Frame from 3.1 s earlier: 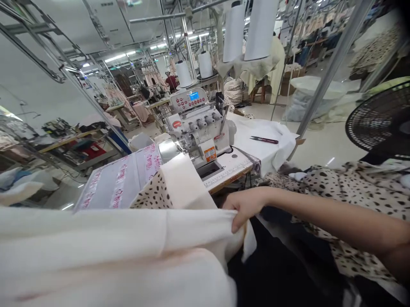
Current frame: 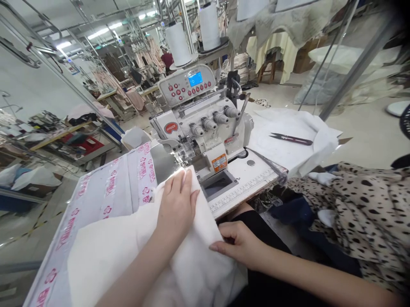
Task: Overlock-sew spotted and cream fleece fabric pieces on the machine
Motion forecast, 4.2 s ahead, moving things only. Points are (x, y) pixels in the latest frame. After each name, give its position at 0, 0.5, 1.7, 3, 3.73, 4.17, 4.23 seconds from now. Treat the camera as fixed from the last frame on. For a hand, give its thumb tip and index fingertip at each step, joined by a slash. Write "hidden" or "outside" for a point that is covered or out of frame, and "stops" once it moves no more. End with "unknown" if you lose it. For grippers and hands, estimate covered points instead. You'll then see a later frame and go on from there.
cream fleece fabric piece: (183, 260) (185, 248) (170, 233) (153, 205) (152, 303) outside outside
spotted fabric piece with cream trim: hidden hidden (213, 265) (174, 266) outside outside outside
left hand: (196, 190)/(192, 172) (192, 184)/(191, 171) (161, 143)/(163, 140) (144, 241)/(119, 234) outside outside outside
right hand: (211, 247)/(226, 252) (219, 233)/(232, 238) (195, 188)/(208, 193) outside outside outside outside

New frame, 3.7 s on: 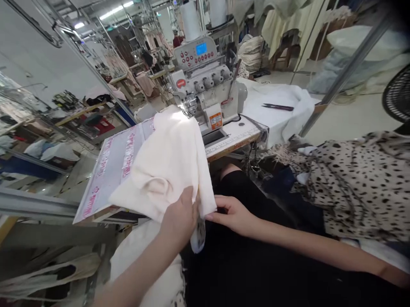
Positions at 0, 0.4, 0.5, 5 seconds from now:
cream fleece fabric piece: (165, 166) (171, 165) (171, 164) (162, 146)
spotted fabric piece with cream trim: (198, 235) (207, 234) (207, 234) hidden
left hand: (193, 199)/(191, 194) (199, 204)/(206, 195) (200, 204)/(208, 194) unknown
right hand: (207, 217)/(205, 217) (209, 204)/(214, 206) (209, 202)/(213, 206) (218, 157)/(214, 164)

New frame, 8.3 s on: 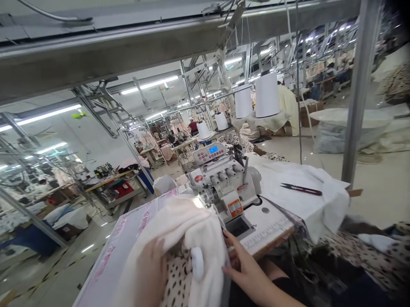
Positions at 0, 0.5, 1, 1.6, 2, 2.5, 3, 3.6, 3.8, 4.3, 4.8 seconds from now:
cream fleece fabric piece: (176, 230) (178, 228) (180, 240) (177, 241) (179, 241) (188, 243) (190, 244) (190, 238) (188, 237) (191, 243) (197, 278)
left hand: (163, 259)/(164, 244) (159, 244)/(160, 248) (210, 293)/(201, 285) (207, 269)/(209, 243) (209, 235)/(212, 218) (208, 235)/(213, 226) (213, 243)/(222, 230) (215, 243)/(222, 232) (214, 238)/(222, 229) (216, 277)/(216, 262) outside
right hand: (229, 268)/(225, 233) (232, 276)/(220, 251) (218, 253)/(209, 253) (224, 249)/(217, 250) (226, 238)/(220, 234) (222, 248)/(220, 254) (226, 247)/(235, 258) (227, 252)/(236, 260) (225, 240)/(232, 248) outside outside

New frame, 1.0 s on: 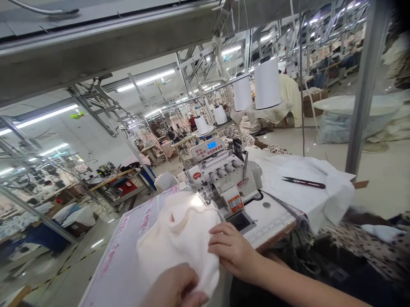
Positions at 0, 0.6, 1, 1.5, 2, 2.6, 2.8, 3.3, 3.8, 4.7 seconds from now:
cream fleece fabric piece: (178, 239) (176, 240) (177, 239) (187, 241) (189, 242) (189, 236) (187, 235) (190, 240) (197, 275) outside
left hand: (209, 291)/(200, 282) (206, 266)/(208, 240) (209, 232)/(211, 215) (207, 232)/(212, 223) (213, 240)/(222, 227) (214, 241)/(222, 229) (214, 235)/(221, 226) (215, 275)/(215, 259) outside outside
right hand: (217, 251)/(208, 251) (223, 247)/(216, 248) (225, 236)/(219, 232) (221, 245)/(220, 250) (226, 244)/(234, 254) (227, 249)/(236, 257) (224, 237)/(232, 245) outside outside unknown

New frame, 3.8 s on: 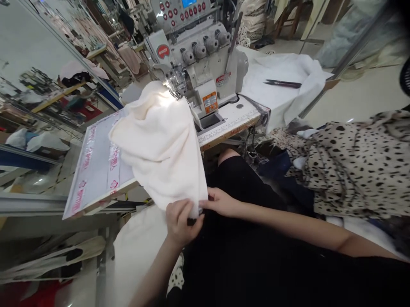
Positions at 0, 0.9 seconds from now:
cream fleece fabric piece: (163, 149) (170, 165)
left hand: (196, 212)/(191, 204) (212, 231)/(223, 228)
right hand: (199, 205)/(194, 201) (223, 242)/(221, 223)

